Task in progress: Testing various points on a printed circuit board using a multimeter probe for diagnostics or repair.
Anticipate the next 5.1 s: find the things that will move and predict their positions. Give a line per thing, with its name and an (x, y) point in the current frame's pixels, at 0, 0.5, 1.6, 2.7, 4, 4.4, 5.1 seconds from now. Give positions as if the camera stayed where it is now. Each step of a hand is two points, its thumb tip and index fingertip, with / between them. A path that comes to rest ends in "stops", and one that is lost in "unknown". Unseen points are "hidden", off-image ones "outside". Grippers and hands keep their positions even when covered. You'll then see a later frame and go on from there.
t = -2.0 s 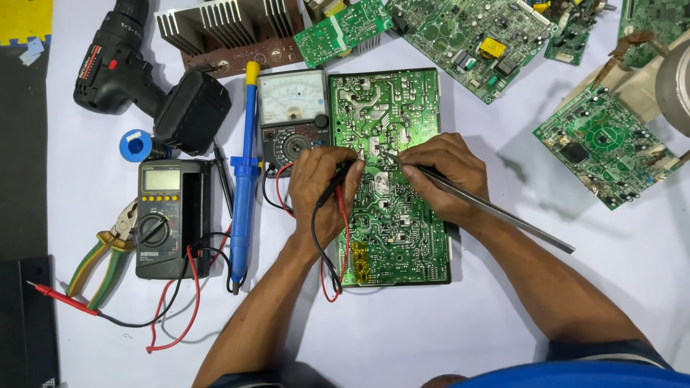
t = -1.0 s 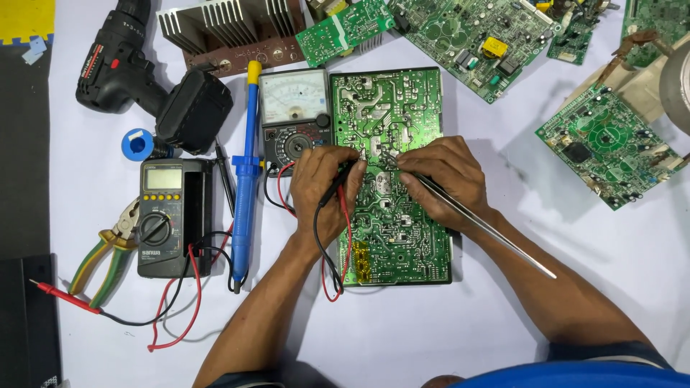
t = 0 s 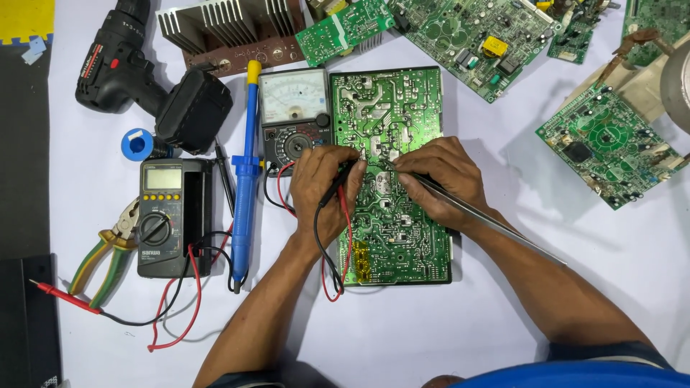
long metal tweezers: (478, 214) (471, 214) (480, 213) (474, 206) (488, 183) (487, 168) (496, 160)
black multimeter probe: (337, 181) (338, 181) (339, 181) (343, 182) (344, 164) (340, 125) (336, 133)
red multimeter probe: (342, 191) (342, 191) (343, 192) (348, 192) (343, 179) (340, 144) (341, 147)
left hand: (365, 161)/(360, 157) (365, 161)/(360, 157) (368, 164)/(367, 158) (371, 166)/(367, 155) (369, 155)/(362, 148) (359, 118)/(354, 115) (358, 118)/(356, 119)
right hand: (398, 173)/(396, 171) (398, 172)/(397, 168) (400, 173)/(401, 173) (398, 167)/(398, 160) (413, 146)/(412, 137) (425, 120)/(427, 115) (427, 113)/(428, 114)

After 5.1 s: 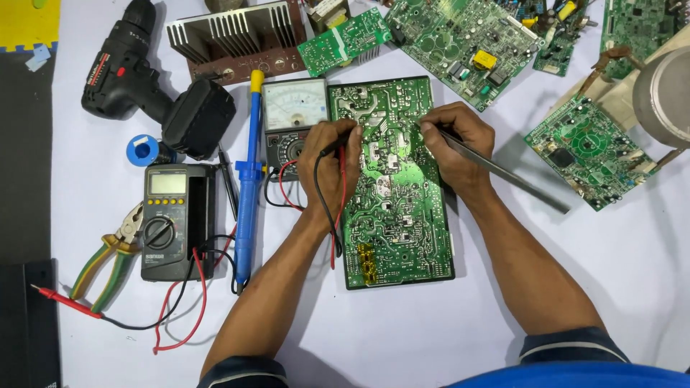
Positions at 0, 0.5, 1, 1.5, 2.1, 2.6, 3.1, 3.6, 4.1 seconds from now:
black multimeter probe: (337, 141) (336, 147) (337, 148) (334, 152) (340, 159) (345, 159) (349, 155) (350, 158) (341, 151)
red multimeter probe: (343, 154) (342, 158) (344, 158) (344, 160) (348, 165) (350, 169) (351, 168) (350, 170) (345, 161)
left hand: (358, 127)/(357, 127) (354, 128)/(355, 130) (355, 129)/(358, 132) (352, 130)/(354, 135) (356, 138)/(358, 143) (364, 137)/(366, 141) (377, 138)/(375, 142) (378, 143)/(374, 151) (369, 133)/(367, 136)
right hand: (424, 121)/(424, 122) (424, 128)/(424, 130) (424, 128)/(423, 129) (424, 131)/(423, 132) (419, 134)/(421, 133) (414, 140)/(417, 137) (412, 140)/(411, 139) (413, 145)/(415, 145) (418, 136)/(417, 138)

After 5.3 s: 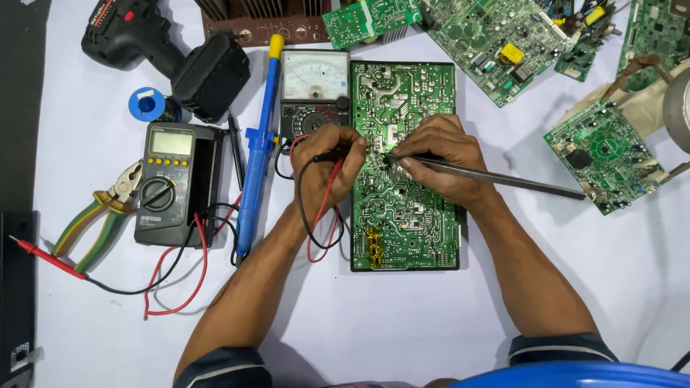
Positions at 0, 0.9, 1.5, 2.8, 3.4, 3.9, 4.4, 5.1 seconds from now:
long metal tweezers: (485, 177) (485, 174) (472, 175) (486, 166) (499, 164) (497, 165) (511, 139) (515, 135)
black multimeter probe: (335, 154) (333, 145) (329, 139) (329, 138) (333, 142) (349, 156) (341, 151) (340, 150)
red multimeter probe: (339, 166) (329, 158) (328, 150) (325, 150) (328, 153) (339, 162) (332, 159) (331, 159)
left hand: (365, 137)/(360, 145) (366, 155)/(363, 157) (360, 136)/(357, 140) (359, 141)/(357, 145) (364, 150)/(362, 151) (383, 168)/(382, 162) (372, 165)/(372, 162) (369, 166)/(371, 160)
right hand: (397, 160)/(396, 156) (398, 161)/(397, 160) (392, 159)/(389, 147) (398, 159)/(396, 154) (404, 155)/(403, 153) (412, 131)/(415, 128) (419, 161)/(423, 159) (423, 161)/(428, 161)

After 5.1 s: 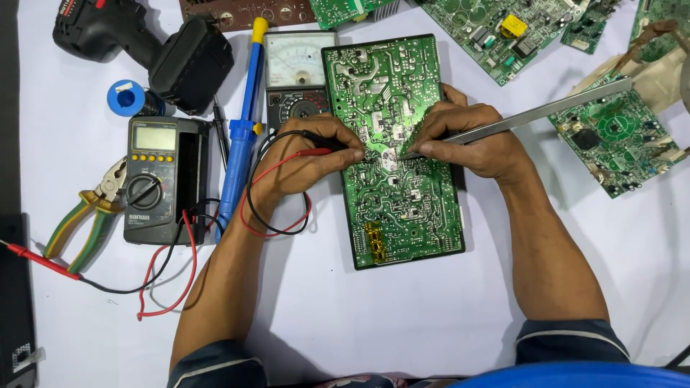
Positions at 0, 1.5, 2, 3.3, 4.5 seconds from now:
large rectangular green circuit board: (394, 150) (393, 125) stops
long metal tweezers: (515, 120) (527, 126) (529, 129) (517, 126) (515, 125)
left hand: (361, 158)/(362, 152) (359, 138)/(357, 136) (358, 145)/(358, 142) (375, 151)/(372, 146) (375, 155)/(374, 150)

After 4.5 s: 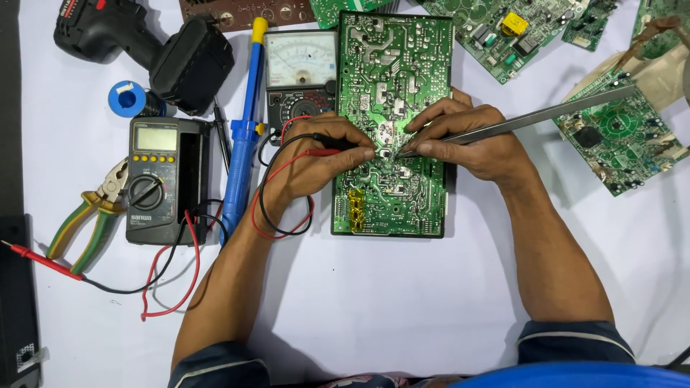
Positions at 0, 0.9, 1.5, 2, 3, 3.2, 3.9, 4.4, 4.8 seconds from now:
long metal tweezers: (515, 123) (469, 99) (476, 127) stops
black multimeter probe: (341, 143) (348, 136) (379, 176) (459, 158) (331, 220) (323, 219) (355, 160) (413, 166) (415, 173)
red multimeter probe: (329, 152) (335, 147) (386, 189) (354, 159) (339, 137) (340, 135) (315, 130) (327, 144) (328, 145)
left hand: (375, 154)/(375, 149) (382, 141)/(373, 149) (375, 161)/(377, 161) (375, 130)/(360, 126) (370, 139)/(373, 130) (370, 137)/(372, 128) (347, 137)/(356, 135) (351, 156)/(356, 145) (351, 158)/(355, 152)
right hand: (414, 147)/(416, 147) (460, 119)/(495, 145) (382, 174)/(391, 159) (464, 159)/(473, 149) (364, 192)/(353, 185) (329, 237)/(326, 220) (412, 160)/(394, 153) (394, 160)/(393, 147) (386, 164)/(382, 162)

